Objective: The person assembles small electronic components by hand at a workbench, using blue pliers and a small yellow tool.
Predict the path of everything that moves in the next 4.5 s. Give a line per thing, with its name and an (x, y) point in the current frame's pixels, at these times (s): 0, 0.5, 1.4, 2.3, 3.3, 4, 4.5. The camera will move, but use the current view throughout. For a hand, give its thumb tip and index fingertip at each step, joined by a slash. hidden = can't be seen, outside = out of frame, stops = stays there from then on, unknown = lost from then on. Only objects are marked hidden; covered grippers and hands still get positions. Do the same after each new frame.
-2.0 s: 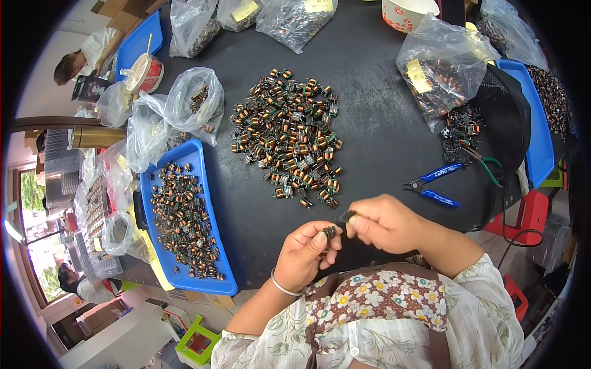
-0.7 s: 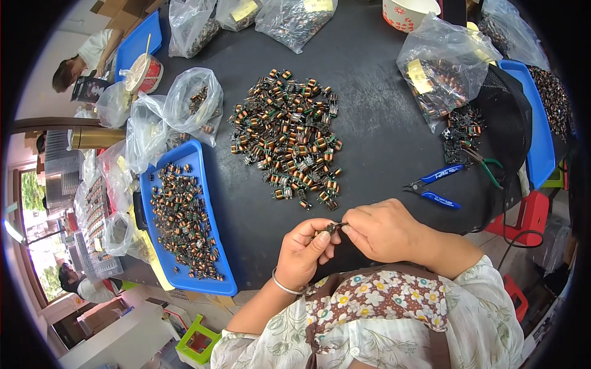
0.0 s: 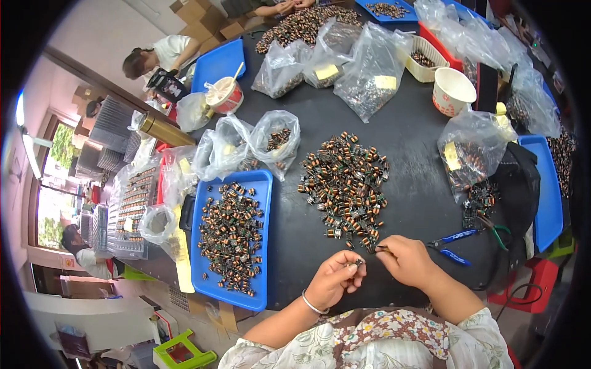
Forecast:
yellow utility knife: (381, 248) (379, 236) (396, 254) (401, 223) (395, 247) (376, 262) (397, 238)
handful of copper coil components: (356, 265) (322, 276) (357, 277) (364, 270) (362, 270) (355, 267) (355, 275)
left hand: (355, 265)/(359, 263) (324, 257)/(336, 252) (355, 256)/(361, 270) (369, 273)/(371, 265) (367, 273)/(369, 267) (361, 268)/(362, 261) (355, 268)/(360, 267)
right hand: (380, 255)/(381, 248) (380, 241)/(384, 231) (383, 266)/(381, 257) (397, 224)/(395, 208) (389, 252)/(388, 242) (382, 268)/(386, 265) (392, 241)/(394, 232)

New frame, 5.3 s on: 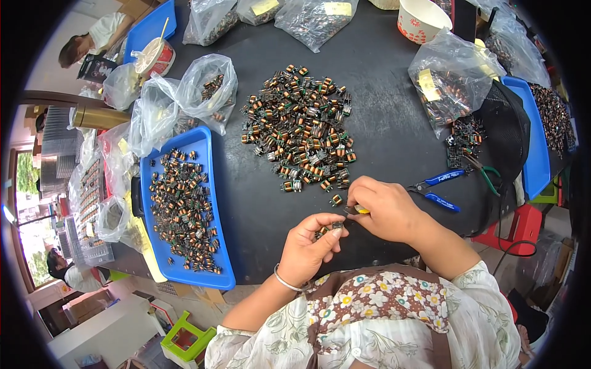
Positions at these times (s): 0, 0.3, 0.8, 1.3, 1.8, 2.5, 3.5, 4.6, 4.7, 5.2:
yellow utility knife: (358, 209) (360, 208) (351, 221) (353, 226) (348, 225) (357, 209) (361, 217) (348, 221) (352, 223) (349, 210)
right hand: (356, 215)/(358, 204) (356, 217)/(357, 203) (357, 226)/(355, 220) (360, 229)/(358, 224) (355, 231)/(361, 227) (358, 219)/(361, 216) (349, 232)/(347, 215) (355, 227)/(365, 224) (356, 229)/(361, 228) (344, 210)/(340, 197)

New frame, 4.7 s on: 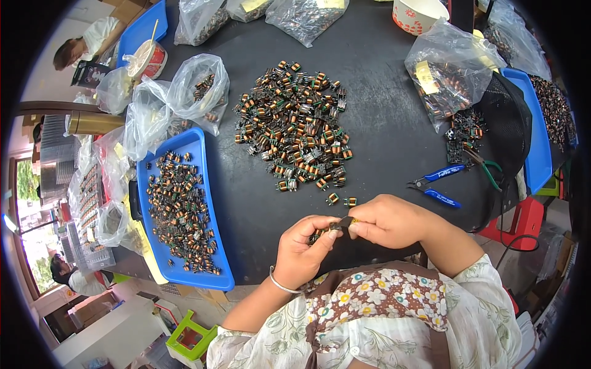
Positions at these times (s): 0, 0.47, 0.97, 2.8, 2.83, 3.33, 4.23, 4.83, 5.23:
yellow utility knife: (350, 222) (346, 208) (340, 221) (358, 207) (359, 207) (359, 213) (351, 222) (355, 215) (357, 214)
small copper coil component: (332, 198) (332, 198) (332, 198) (342, 221) (342, 221) (341, 226) (337, 234) hidden hidden
small copper coil component: (351, 202) (339, 202) (332, 227) hidden hidden hidden hidden hidden hidden
right hand: (354, 228)/(359, 226) (342, 209)/(337, 195) (347, 224)/(348, 219) (347, 225)/(347, 211) (347, 226)/(346, 212) (345, 233)/(347, 216) (356, 228)/(353, 224) (347, 229)/(347, 216) (346, 229)/(342, 219)

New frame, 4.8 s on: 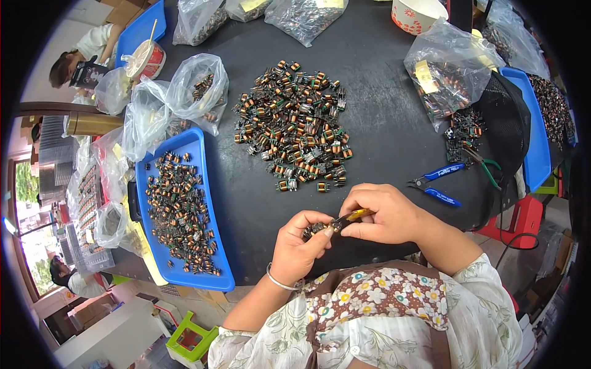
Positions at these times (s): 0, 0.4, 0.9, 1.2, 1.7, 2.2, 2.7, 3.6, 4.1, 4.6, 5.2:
yellow utility knife: (356, 215) (358, 213) (349, 211) (348, 215) (342, 219) (345, 223) (344, 219) (347, 215) (345, 221) stops
right hand: (348, 229)/(348, 216) (347, 229)/(343, 219) (348, 220)/(349, 211) (350, 221)/(352, 216) (351, 225)/(354, 221) (350, 230)/(358, 230) (350, 224)/(356, 223) (352, 223)/(354, 225) (350, 227)/(353, 225) (351, 233)/(357, 233) (352, 227)/(355, 226)

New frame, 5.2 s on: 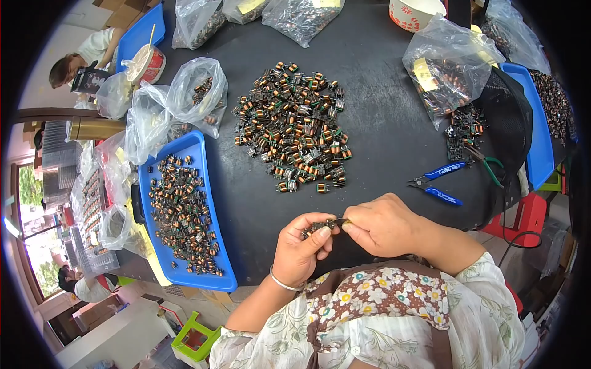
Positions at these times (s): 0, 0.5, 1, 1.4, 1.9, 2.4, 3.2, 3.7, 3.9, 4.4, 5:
yellow utility knife: (344, 221) (343, 222) (349, 217) (345, 220) (350, 220) (364, 206) (364, 211) (364, 213) (363, 212) (354, 217) (361, 239)
handful of copper coil components: (319, 228) (317, 228) (318, 226) (323, 226) (326, 223) (332, 234) (335, 234) (336, 236) (334, 234) (322, 221) (321, 218)
left hand: (325, 229)/(330, 217) (328, 231)/(326, 216) (325, 227)/(331, 216) (325, 225)/(334, 217) (329, 224)/(337, 213) (322, 229)/(340, 216) (326, 221)/(340, 214) (330, 226)/(342, 215) (332, 228)/(341, 216) (328, 222)/(329, 210) (327, 220)/(326, 207)
right hand: (351, 227)/(354, 226) (350, 229)/(354, 225) (351, 225)/(357, 226) (350, 227)/(355, 225) (353, 230)/(359, 232) (352, 219)/(357, 212) (355, 225)/(356, 210) (354, 227)/(349, 214) (353, 228)/(352, 214) (353, 225)/(359, 227) (348, 222)/(345, 241)

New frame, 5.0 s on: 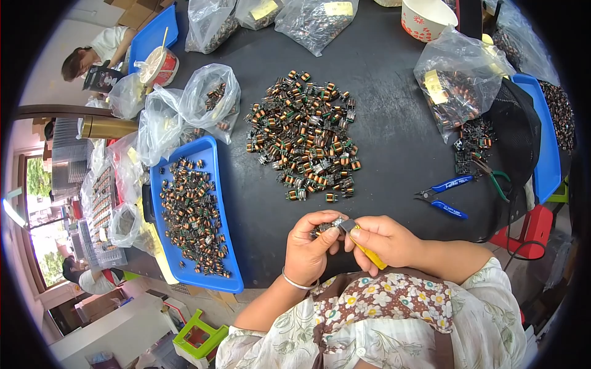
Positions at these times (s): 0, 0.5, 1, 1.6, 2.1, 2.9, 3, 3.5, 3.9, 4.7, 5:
yellow utility knife: (366, 249) (366, 252) (363, 222) (355, 227) (356, 231) (354, 229) (354, 229) (369, 223) (369, 223) (355, 229) (354, 231)
left hand: (334, 230)/(333, 217) (340, 229)/(338, 218) (337, 228)/(337, 219) (339, 230)/(341, 221) (342, 233)/(342, 225) (340, 233)/(337, 225) (340, 233)/(337, 225) (340, 234)/(338, 225) (340, 233)/(344, 227) stops
right hand: (354, 232)/(351, 251) (354, 231)/(351, 253) (361, 229)/(363, 234) (358, 234)/(370, 232) (361, 239)/(369, 236) (360, 237)/(366, 234) (360, 238)/(366, 234) (361, 239)/(360, 233) (355, 237)/(357, 221) (361, 236)/(372, 233) (362, 237)/(369, 235)

